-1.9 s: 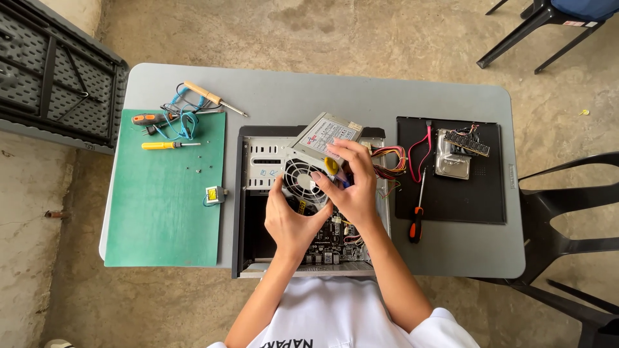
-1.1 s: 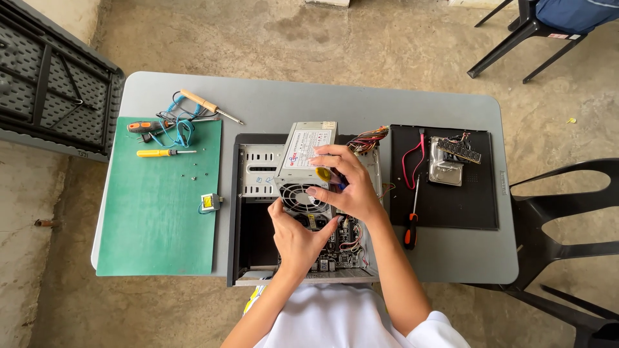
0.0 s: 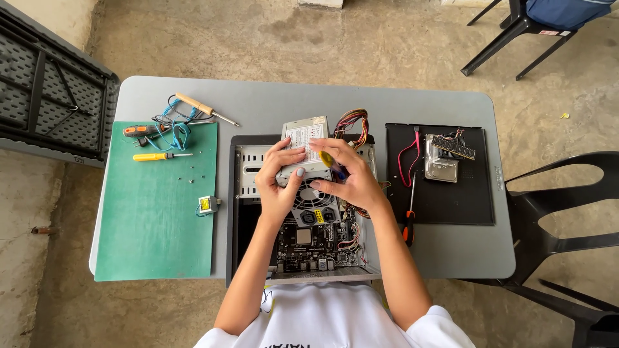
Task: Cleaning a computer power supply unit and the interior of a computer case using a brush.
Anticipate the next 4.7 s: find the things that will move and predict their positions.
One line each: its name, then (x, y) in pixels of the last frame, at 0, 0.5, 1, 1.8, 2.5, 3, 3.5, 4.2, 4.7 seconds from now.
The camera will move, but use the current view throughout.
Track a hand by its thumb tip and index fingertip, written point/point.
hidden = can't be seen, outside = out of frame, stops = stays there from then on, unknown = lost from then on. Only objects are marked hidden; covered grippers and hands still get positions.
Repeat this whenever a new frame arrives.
grey power supply unit with cables: (308, 170) (309, 170) (309, 170) (313, 166) stops
blue and yellow paintbrush: (337, 168) (337, 164) (344, 173) (350, 223) (346, 221) (351, 224) (370, 216) (347, 226) (342, 222)
left hand: (304, 166)/(304, 156) (318, 169)/(308, 154) (327, 166)/(337, 150) (330, 147)/(343, 145) (334, 137)/(354, 135) (330, 135)/(344, 140) (334, 135)/(340, 146) (324, 135)/(344, 135) (325, 134)/(341, 141)
right hand: (310, 187)/(310, 150) (313, 186)/(322, 140) (314, 180)/(324, 159) (332, 199)/(327, 193) (325, 196)/(319, 190) (330, 205)/(324, 203) (351, 191)/(351, 179) (316, 198)/(325, 195) (312, 195)/(323, 191)

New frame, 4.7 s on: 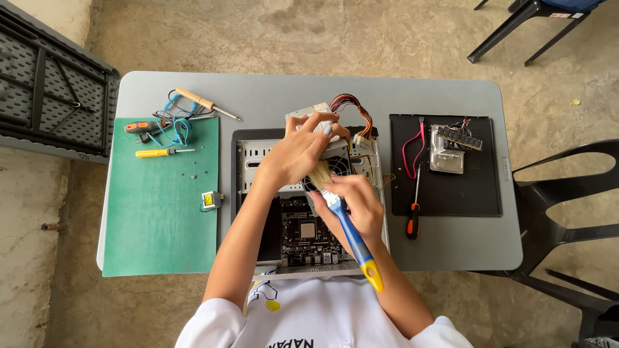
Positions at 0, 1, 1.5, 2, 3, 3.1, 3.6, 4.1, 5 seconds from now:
blue and yellow paintbrush: (345, 222) (360, 227) (369, 218) (370, 209) (366, 220) (370, 215) (367, 216) (360, 211) (348, 221)
left hand: (328, 131)/(344, 137) (322, 133)/(342, 135) (324, 131)/(347, 130) (329, 130)/(349, 127) (337, 126)/(337, 145) (338, 126)/(340, 145) (341, 123)/(343, 143) (327, 127)/(345, 135) (329, 128)/(346, 127)
right hand: (315, 194)/(326, 190) (335, 195)/(338, 194) (336, 188)/(340, 182) (339, 182)/(348, 184) (335, 196)/(341, 196) (341, 186)/(350, 184) (333, 190)/(339, 188) (333, 185)/(338, 186) (332, 192)/(325, 192)

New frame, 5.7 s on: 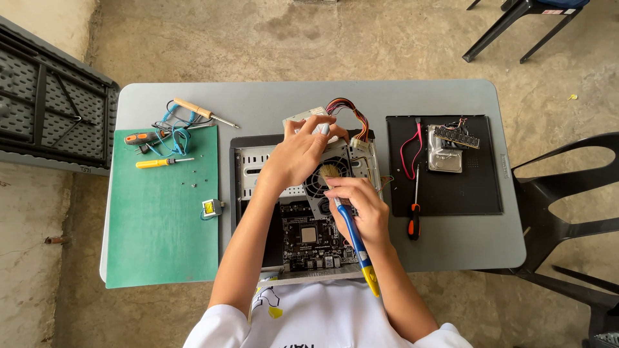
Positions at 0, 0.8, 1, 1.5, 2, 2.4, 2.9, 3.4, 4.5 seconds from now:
blue and yellow paintbrush: (349, 225) (349, 224) (350, 224) (358, 224) (357, 222) (362, 223) (363, 223) (361, 224) (359, 231)
left hand: (328, 130)/(345, 132) (330, 130)/(342, 135) (330, 131)/(341, 136) (329, 131)/(339, 136) (332, 132)/(339, 138) (330, 132)/(336, 139) (333, 128)/(336, 140) stops
right hand: (333, 193)/(327, 197) (333, 192)/(326, 198) (333, 193)/(327, 198) (340, 203)/(344, 207) (333, 199)/(342, 191) (337, 201)/(345, 193) (338, 198)/(344, 190) (338, 209)/(342, 204) (330, 211)/(335, 202)

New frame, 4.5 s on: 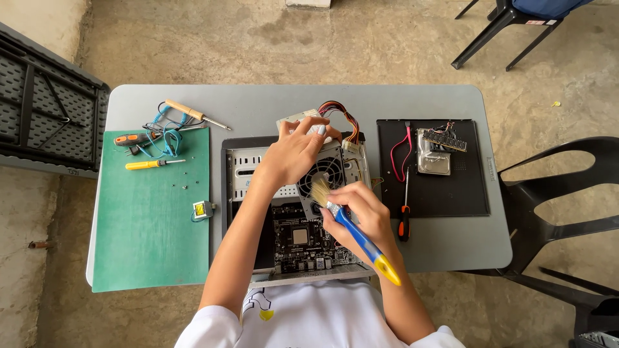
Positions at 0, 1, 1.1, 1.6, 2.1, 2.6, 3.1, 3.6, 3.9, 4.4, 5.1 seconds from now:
blue and yellow paintbrush: (352, 228) (341, 220) (340, 222) (351, 226) (349, 219) (348, 218) (349, 222) (343, 231) (348, 221) (348, 221) (355, 221)
right hand: (324, 209)/(329, 200) (319, 201)/(315, 196) (322, 211)/(317, 207) (328, 201)/(322, 196) (329, 194)/(326, 192) (326, 200)/(328, 193) (322, 211)/(328, 204) (324, 215)/(323, 217) (319, 201)/(323, 200) (322, 203)/(325, 200) (322, 200)/(325, 196)

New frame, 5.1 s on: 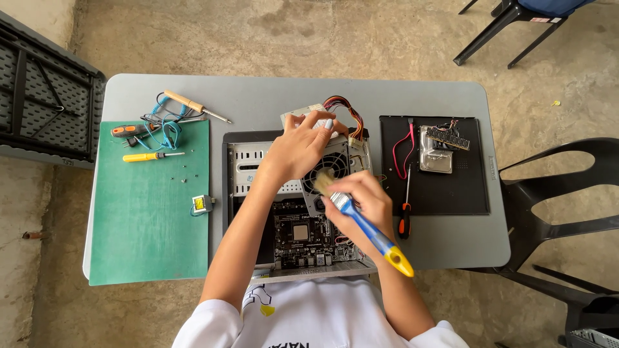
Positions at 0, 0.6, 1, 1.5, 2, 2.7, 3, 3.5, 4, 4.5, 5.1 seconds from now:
blue and yellow paintbrush: (360, 219) (353, 211) (354, 215) (361, 213) (373, 215) (348, 228) (352, 236) (352, 244) (348, 237) (368, 237) (374, 236)
left hand: (331, 128)/(331, 144) (336, 131)/(338, 142) (334, 130)/(338, 140) (336, 129)/(340, 138) (336, 132)/(342, 139) (338, 131)/(346, 133) (333, 125)/(337, 135) (344, 127)/(342, 135) (344, 129)/(342, 134) (342, 128)/(338, 135) (341, 125)/(338, 135)
right hand: (327, 198)/(330, 194) (320, 195)/(327, 194) (323, 190)/(329, 192) (330, 205)/(337, 205) (345, 200)/(349, 200) (334, 214)/(333, 217) (330, 214)/(331, 218) (331, 216)/(328, 222) (329, 222)/(330, 226) (345, 211)/(345, 216) (350, 209)/(349, 215)

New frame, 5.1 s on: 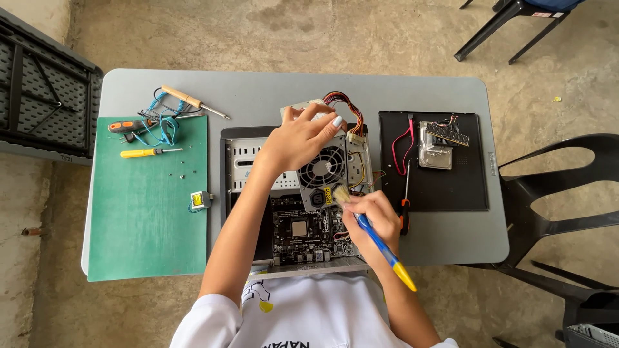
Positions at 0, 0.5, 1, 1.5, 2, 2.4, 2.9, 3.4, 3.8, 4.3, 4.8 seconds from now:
blue and yellow paintbrush: (371, 233) (352, 225) (363, 234) (362, 229) (365, 230) (368, 236) (358, 225) (366, 225) (363, 231) (367, 233) (360, 226)
left hand: (339, 121)/(336, 132) (339, 123)/(335, 132) (342, 123)/(338, 131) (341, 124)/(337, 131) (345, 129)/(339, 134) (347, 136)/(342, 132) (347, 136)/(342, 132) (347, 136)/(341, 132) (346, 136)/(340, 132) (345, 135)/(341, 132) (348, 140)/(341, 135)

